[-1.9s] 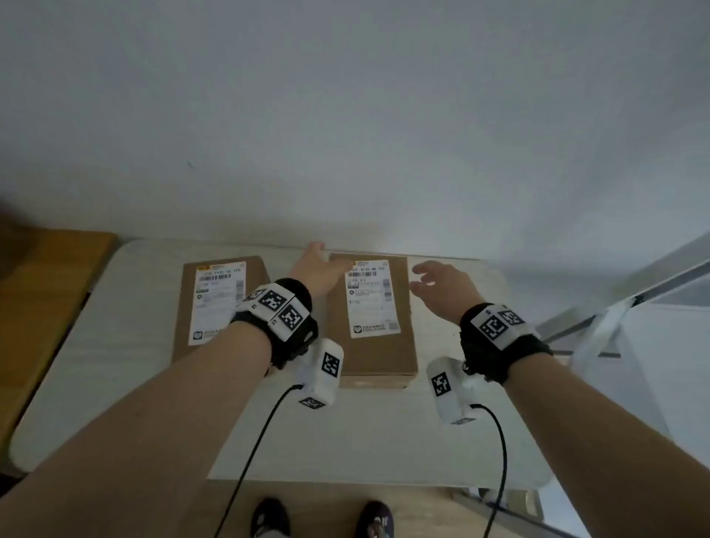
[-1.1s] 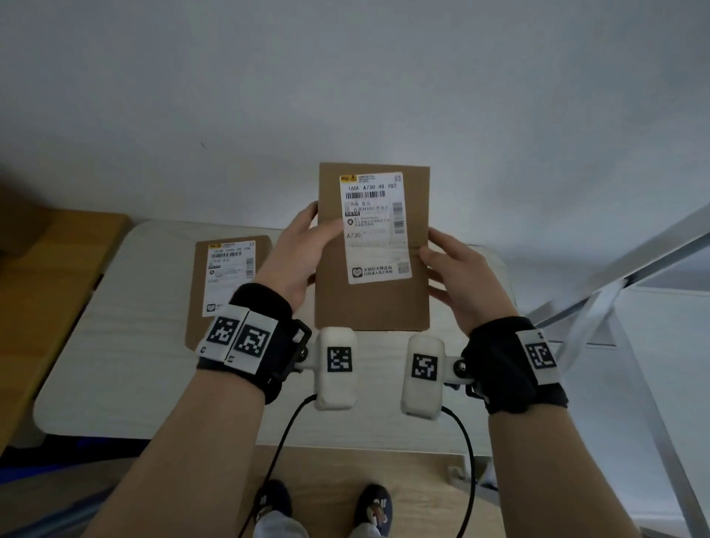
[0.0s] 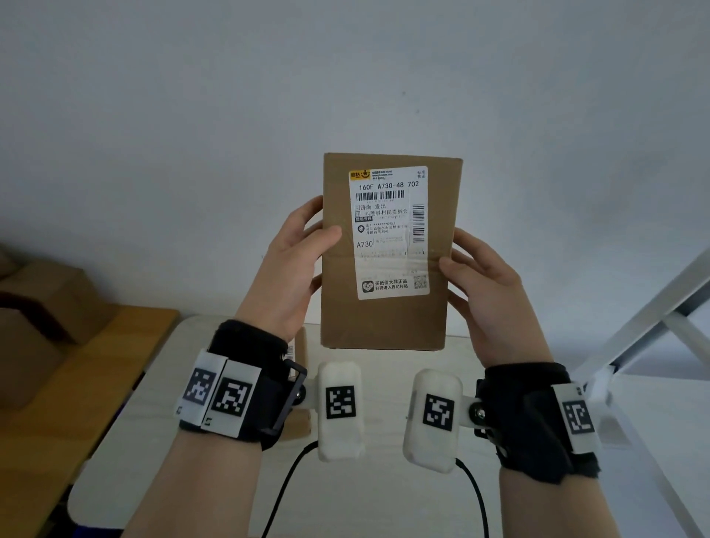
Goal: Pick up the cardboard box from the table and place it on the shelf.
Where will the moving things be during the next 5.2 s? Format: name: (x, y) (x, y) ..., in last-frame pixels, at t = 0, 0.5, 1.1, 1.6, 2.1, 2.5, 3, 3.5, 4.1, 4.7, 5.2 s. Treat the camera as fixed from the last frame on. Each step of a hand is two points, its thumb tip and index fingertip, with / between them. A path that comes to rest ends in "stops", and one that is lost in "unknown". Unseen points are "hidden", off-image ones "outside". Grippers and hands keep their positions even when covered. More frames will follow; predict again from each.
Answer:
cardboard box with shipping label A730: (388, 252) (387, 254) (383, 253) (385, 225) (443, 276) (653, 311) hidden hidden hidden hidden hidden
left hand: (339, 227)/(340, 191) (335, 227)/(335, 194) (331, 225)/(331, 190) (336, 211)/(334, 168) (386, 258)/(395, 226) (510, 274)/(532, 218) unknown
right hand: (442, 263)/(437, 226) (439, 266)/(438, 228) (440, 260)/(436, 226) (453, 232)/(445, 201) (507, 296)/(501, 263) outside unknown

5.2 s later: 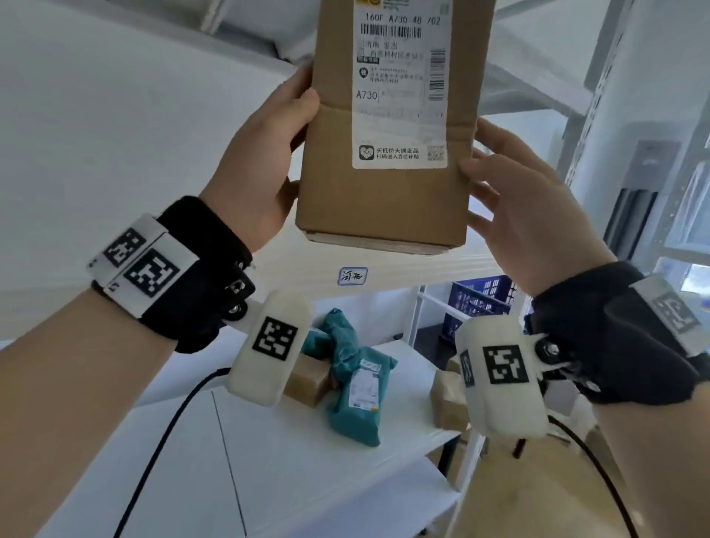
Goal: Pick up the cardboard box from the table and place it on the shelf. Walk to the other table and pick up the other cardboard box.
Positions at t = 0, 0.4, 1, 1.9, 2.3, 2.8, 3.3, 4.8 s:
cardboard box with shipping label A730: (392, 116) (400, 154) (380, 184) (350, 215) (351, 216) (370, 214) (370, 214) hidden
left hand: (318, 94)/(350, 57) (352, 133)/(366, 107) (344, 158)/(351, 144) (311, 184)/(307, 194) (309, 182)/(311, 196) (324, 183)/(278, 163) (277, 258)/(233, 216) unknown
right hand: (463, 170)/(450, 120) (431, 178)/(419, 141) (385, 177)/(370, 169) (358, 183)/(350, 189) (360, 183)/(351, 190) (382, 182)/(365, 171) (321, 223)/(287, 209) unknown

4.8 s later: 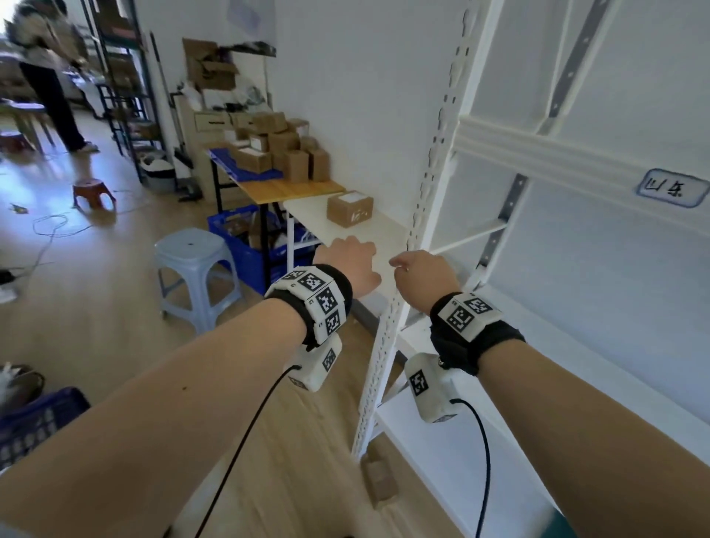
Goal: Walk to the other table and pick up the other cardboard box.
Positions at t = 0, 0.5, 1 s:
left hand: (376, 272)/(373, 250) (331, 212)/(326, 202) (301, 198)/(299, 194)
right hand: (404, 266)/(389, 258) (349, 208)/(344, 201) (324, 198)/(318, 200)

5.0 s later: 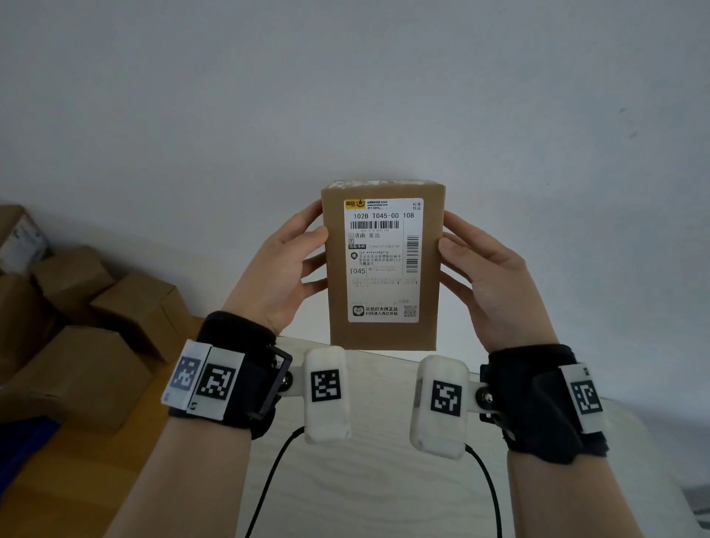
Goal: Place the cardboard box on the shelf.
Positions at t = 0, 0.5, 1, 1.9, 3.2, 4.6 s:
cardboard box with shipping label T045: (383, 266) (387, 257) (394, 260) outside hidden hidden
left hand: (326, 228)/(336, 197) (332, 212)/(343, 186) (339, 224)/(358, 211) (632, 371)/(639, 328) unknown
right hand: (442, 244)/(438, 212) (444, 237)/(441, 205) (456, 233)/(443, 230) outside unknown

